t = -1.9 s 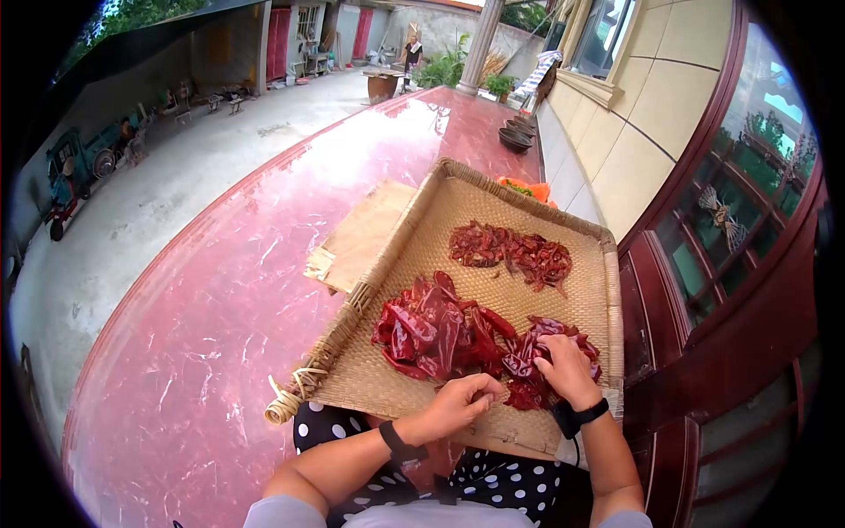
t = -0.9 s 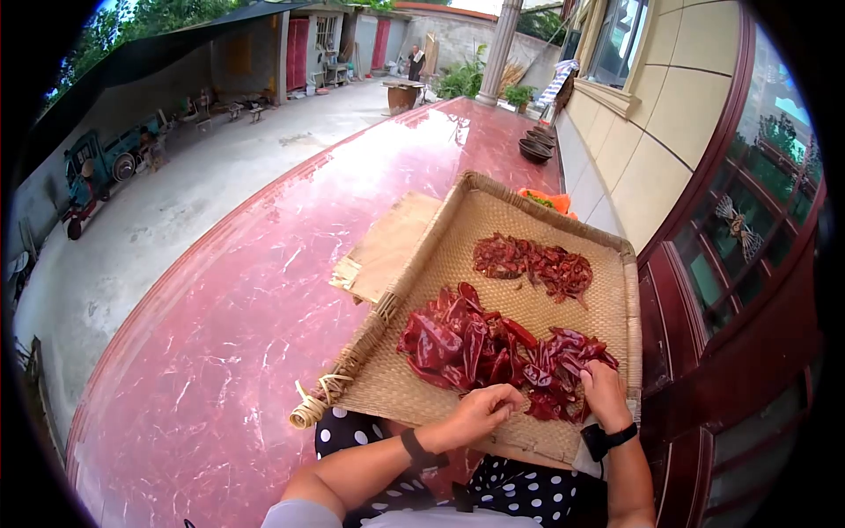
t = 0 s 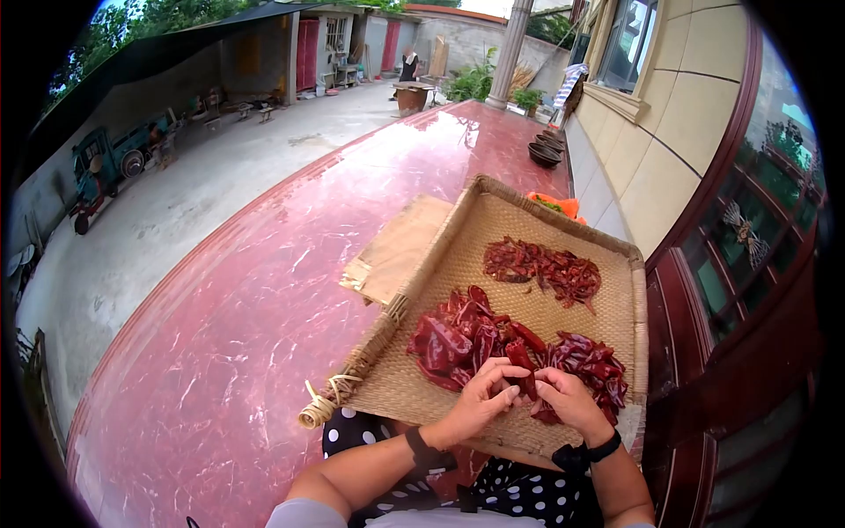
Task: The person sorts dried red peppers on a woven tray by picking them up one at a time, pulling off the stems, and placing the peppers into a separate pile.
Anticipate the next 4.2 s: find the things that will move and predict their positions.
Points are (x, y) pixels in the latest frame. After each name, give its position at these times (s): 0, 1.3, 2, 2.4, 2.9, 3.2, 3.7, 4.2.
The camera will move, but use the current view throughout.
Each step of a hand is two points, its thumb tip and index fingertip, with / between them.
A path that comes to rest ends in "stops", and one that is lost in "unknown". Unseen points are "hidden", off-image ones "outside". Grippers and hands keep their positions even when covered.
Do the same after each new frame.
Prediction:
long glossy red pepper: (520, 360) (487, 336) stops
left hand: (518, 391)/(526, 376) (510, 387)/(519, 376) (514, 381)/(513, 361) (507, 387)/(514, 369) (506, 381)/(513, 372) (507, 382)/(513, 374) stops
right hand: (536, 384)/(528, 380) (565, 407)/(572, 388) (553, 386)/(558, 366) (569, 401)/(578, 375) (571, 374)/(571, 361) (563, 399)/(570, 373) (552, 371)/(564, 342) (565, 345)/(559, 324)

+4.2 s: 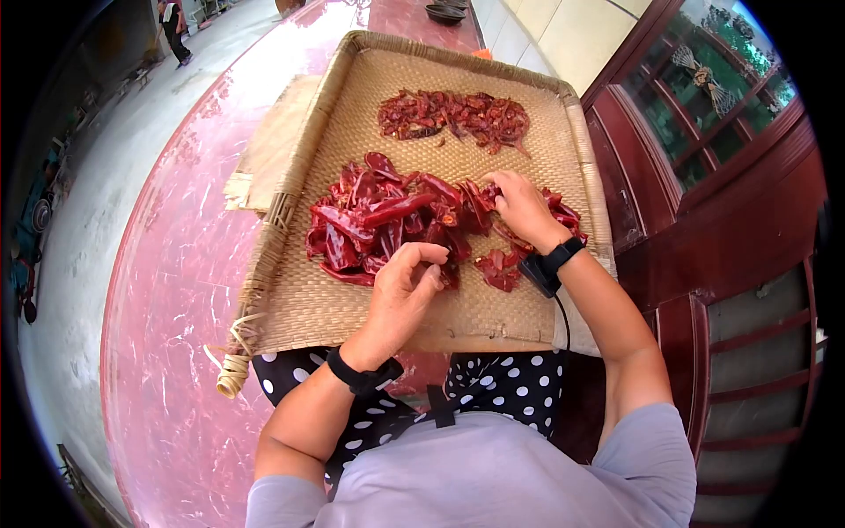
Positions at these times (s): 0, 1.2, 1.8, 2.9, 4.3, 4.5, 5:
left hand: (438, 268)/(444, 257) (433, 270)/(442, 259) (436, 270)/(445, 261) (440, 259)/(450, 243) (448, 280)/(449, 262) stops
right hand: (501, 198)/(487, 175) (520, 194)/(521, 184) (510, 204)/(508, 192) (449, 279)/(436, 255) (542, 239)/(541, 214) (545, 240)/(534, 217) (501, 227)/(495, 206)

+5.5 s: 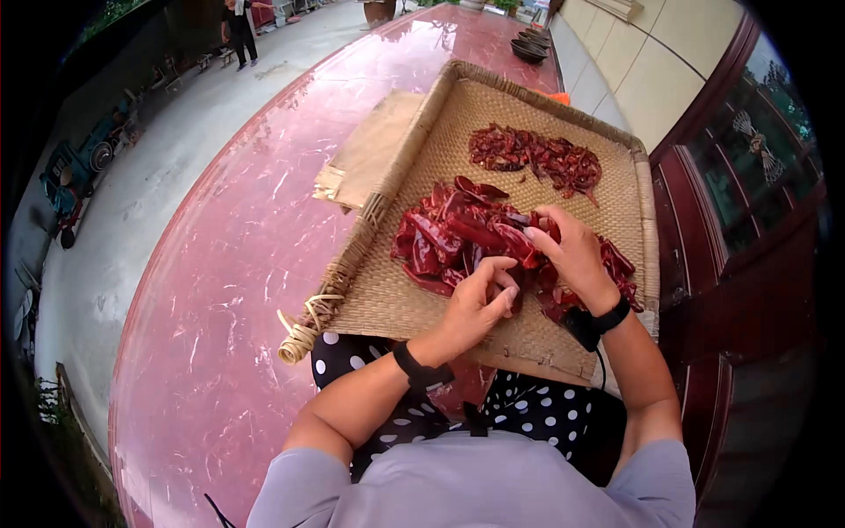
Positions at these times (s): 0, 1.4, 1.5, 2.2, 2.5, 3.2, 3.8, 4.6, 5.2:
slender orange-red pepper: hidden hidden hidden (573, 202) (542, 177) (521, 190) stops
left hand: (514, 290)/(515, 265) (517, 297)/(519, 280) (516, 298)/(520, 281) (513, 301)/(521, 285) (509, 297)/(516, 281) (512, 300)/(518, 288) (520, 305)/(527, 296) stops
right hand: (533, 230)/(541, 212) (581, 296)/(591, 264) (580, 295)/(590, 260) (586, 227)/(581, 225) (553, 203)/(552, 201) (616, 309)/(626, 300) (620, 315)/(625, 297) (605, 285)/(608, 255) (615, 279)/(615, 264)

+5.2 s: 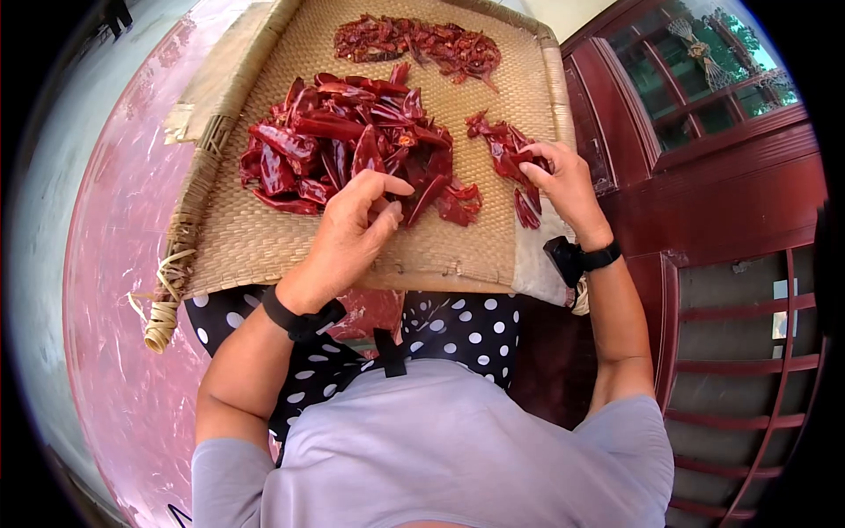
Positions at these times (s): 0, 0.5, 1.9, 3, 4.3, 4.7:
long dark red pepper: hidden hidden (496, 80) (368, 83) stops
short dried red pepper: hidden hidden hidden hidden (510, 132) (489, 100)
right hand: (527, 167)/(524, 150) (496, 140)/(498, 117) (507, 55)/(484, 63) (491, 81)/(488, 81) (512, 138)/(500, 114) (482, 113)/(476, 84)

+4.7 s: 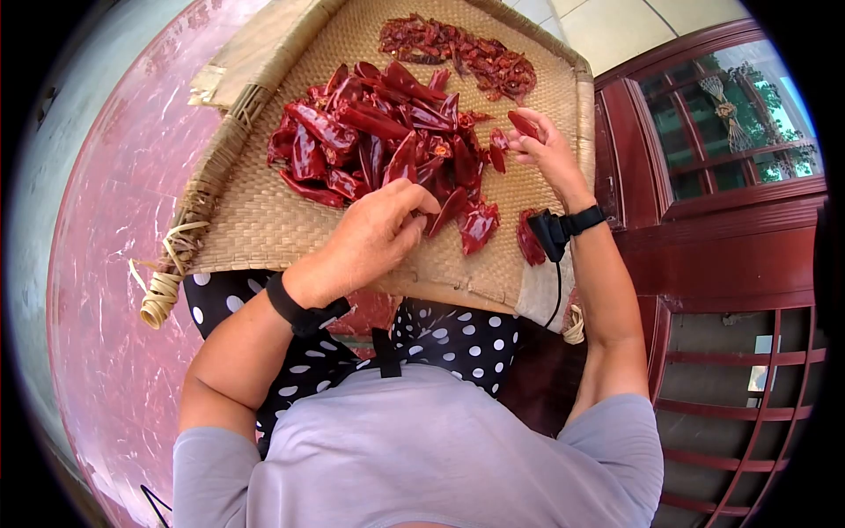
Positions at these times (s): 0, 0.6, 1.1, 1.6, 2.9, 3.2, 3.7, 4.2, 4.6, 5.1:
tapered dried red pepper: (529, 238) (531, 237) (540, 165) (476, 151) hidden hidden hidden hidden hidden hidden
left hand: (417, 221)/(430, 211) (422, 226)/(434, 216) (416, 223)/(431, 210) (419, 221)/(432, 213) (487, 186)/(491, 172) (487, 170)/(488, 159) (492, 167)/(502, 166) (492, 226)/(501, 220) (510, 204)/(511, 196) (471, 233)/(483, 220)
right hand: (518, 137)/(515, 107) (529, 240)/(532, 209) (539, 171)/(533, 156) (532, 244)/(535, 223) (458, 370)/(444, 357) (459, 351)/(446, 337) (461, 337)/(449, 327) stops

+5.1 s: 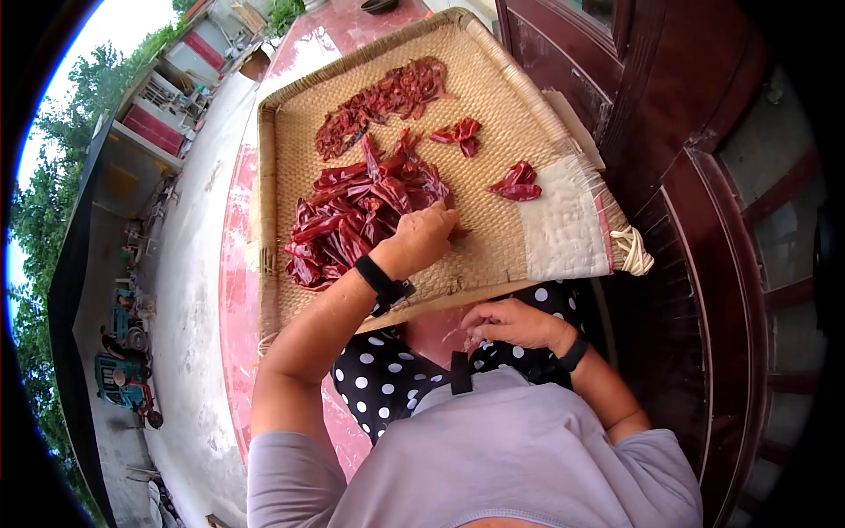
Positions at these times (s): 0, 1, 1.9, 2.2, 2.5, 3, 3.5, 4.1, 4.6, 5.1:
wide dark red pepper: hidden hidden (446, 177) (488, 151) (488, 163) (488, 163) (488, 163) (488, 163) (488, 163) hidden
flat dried red pepper piece: hidden (438, 164) (477, 214) stops
left hand: (446, 240)/(451, 222) (433, 167)/(436, 156) (442, 190)/(446, 169) (480, 168)/(476, 143) (425, 188)/(444, 170) (428, 145)/(428, 121) (417, 178)/(424, 169) (432, 165)/(439, 134) (468, 157)/(464, 118) (425, 154)/(427, 127)

